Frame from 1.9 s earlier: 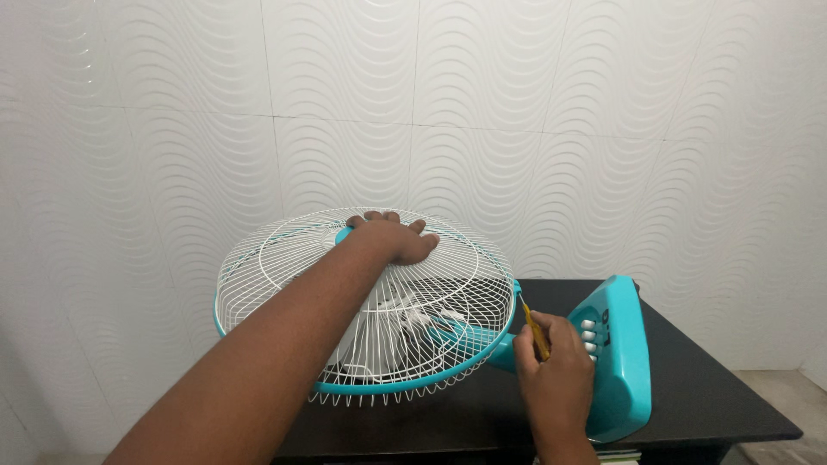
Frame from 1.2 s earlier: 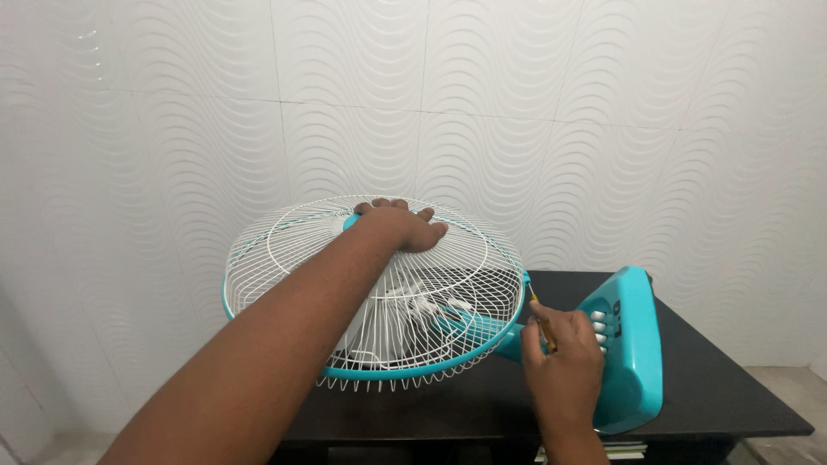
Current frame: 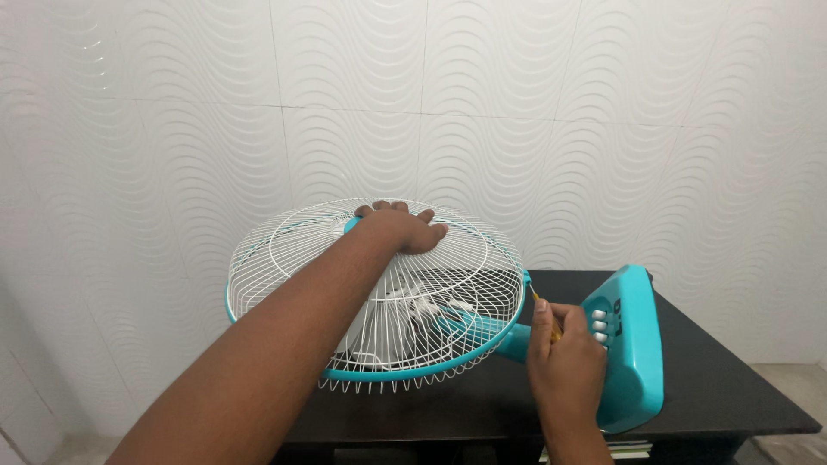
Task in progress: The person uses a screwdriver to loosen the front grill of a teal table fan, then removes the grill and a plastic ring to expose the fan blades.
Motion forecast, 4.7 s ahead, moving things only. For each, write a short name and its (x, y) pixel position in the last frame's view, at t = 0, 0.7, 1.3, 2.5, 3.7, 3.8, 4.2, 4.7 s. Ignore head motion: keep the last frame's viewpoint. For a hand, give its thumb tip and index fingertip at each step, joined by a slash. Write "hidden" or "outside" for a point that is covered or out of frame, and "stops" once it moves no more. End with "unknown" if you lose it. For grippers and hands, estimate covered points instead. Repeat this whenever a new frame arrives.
right hand: (540, 308)/(551, 312) (533, 319)/(542, 302) (537, 311)/(549, 304) (536, 309)/(553, 312) (534, 313)/(542, 305) (529, 322)/(532, 308) (536, 308)/(546, 304) (539, 305)/(547, 304)

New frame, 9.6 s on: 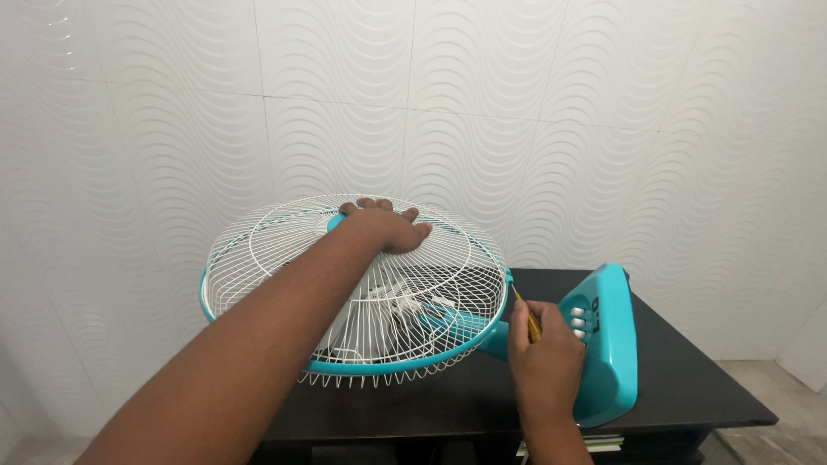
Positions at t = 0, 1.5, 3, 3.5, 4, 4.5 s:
yellow-handled screwdriver: (527, 316) (525, 317) (540, 300) (531, 303) hidden hidden
left hand: (427, 228)/(414, 210) (424, 227)/(411, 210) (428, 221)/(410, 197) (341, 207)/(314, 164) (216, 266)/(241, 277) (239, 264)/(220, 268)
right hand: (518, 306)/(526, 311) (517, 305)/(531, 310) (517, 294)/(528, 286) (512, 283)/(507, 284) (517, 268)/(503, 289) (520, 275)/(505, 285)

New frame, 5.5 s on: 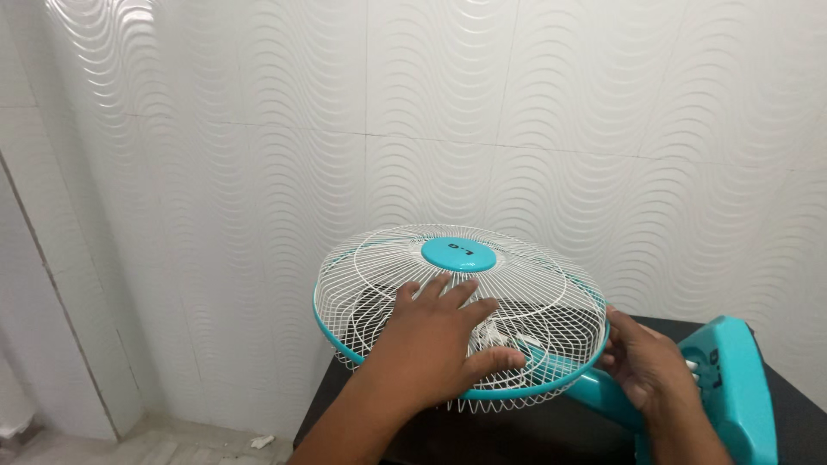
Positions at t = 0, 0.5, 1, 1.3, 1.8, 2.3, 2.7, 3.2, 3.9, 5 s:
yellow-handled screwdriver: hidden (641, 277) (675, 296) (652, 283) (613, 262) (588, 278) (602, 277) (559, 299) hidden hidden
teal plastic ring: (498, 394) (560, 361) (618, 383) (628, 394) (547, 352) (484, 294) (416, 166) (299, 139) (578, 343) outside
left hand: (520, 362)/(488, 306) (521, 361)/(494, 308) (521, 357)/(490, 306) (504, 332)/(469, 300) (491, 320)/(473, 319) (452, 343)/(449, 322) (381, 219)/(388, 213) (287, 192)/(300, 193) (484, 330)/(521, 320) (521, 370)/(498, 275)
right hand: (608, 304)/(600, 324) (609, 281)/(608, 288) (644, 278)/(649, 273) (661, 270)/(659, 263) (628, 252)/(625, 260) (593, 259)/(577, 261) (574, 268)/(567, 251) (515, 314)/(526, 289) (709, 279)/(684, 262) outside

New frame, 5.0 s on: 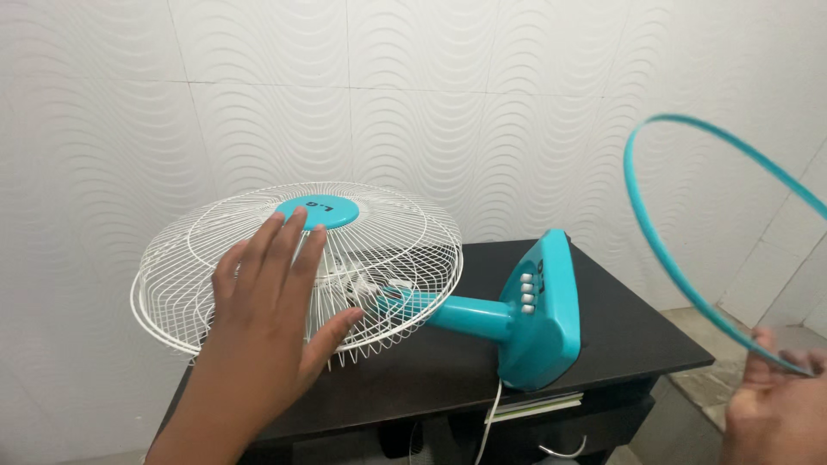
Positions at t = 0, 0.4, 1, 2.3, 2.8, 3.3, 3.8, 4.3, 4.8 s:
yellow-handled screwdriver: hidden hidden hidden (516, 290) (435, 238) (425, 246) (429, 205) (575, 74) hidden
teal plastic ring: (672, 265) (657, 331) (612, 310) (527, 312) stops
white wire front grill with teal cap: (302, 258) (302, 258) (302, 258) (302, 258) (302, 264) (310, 261) (307, 245) (433, 114) (650, 224)
left hand: (360, 318)/(317, 229) (328, 329)/(299, 282) (330, 344)/(284, 288) (236, 322)/(171, 280) (218, 305)/(148, 290) (224, 289)/(164, 253) (206, 313)/(152, 272) (221, 316)/(186, 293) (218, 313)/(193, 295)
right hand: (816, 360)/(796, 351) (672, 364)/(662, 374) (600, 348)/(634, 378) (451, 314)/(467, 280) (391, 348)/(411, 241) (406, 336)/(405, 252) (415, 292)/(409, 220) (552, 118)/(553, 111) (727, 300)/(739, 297)

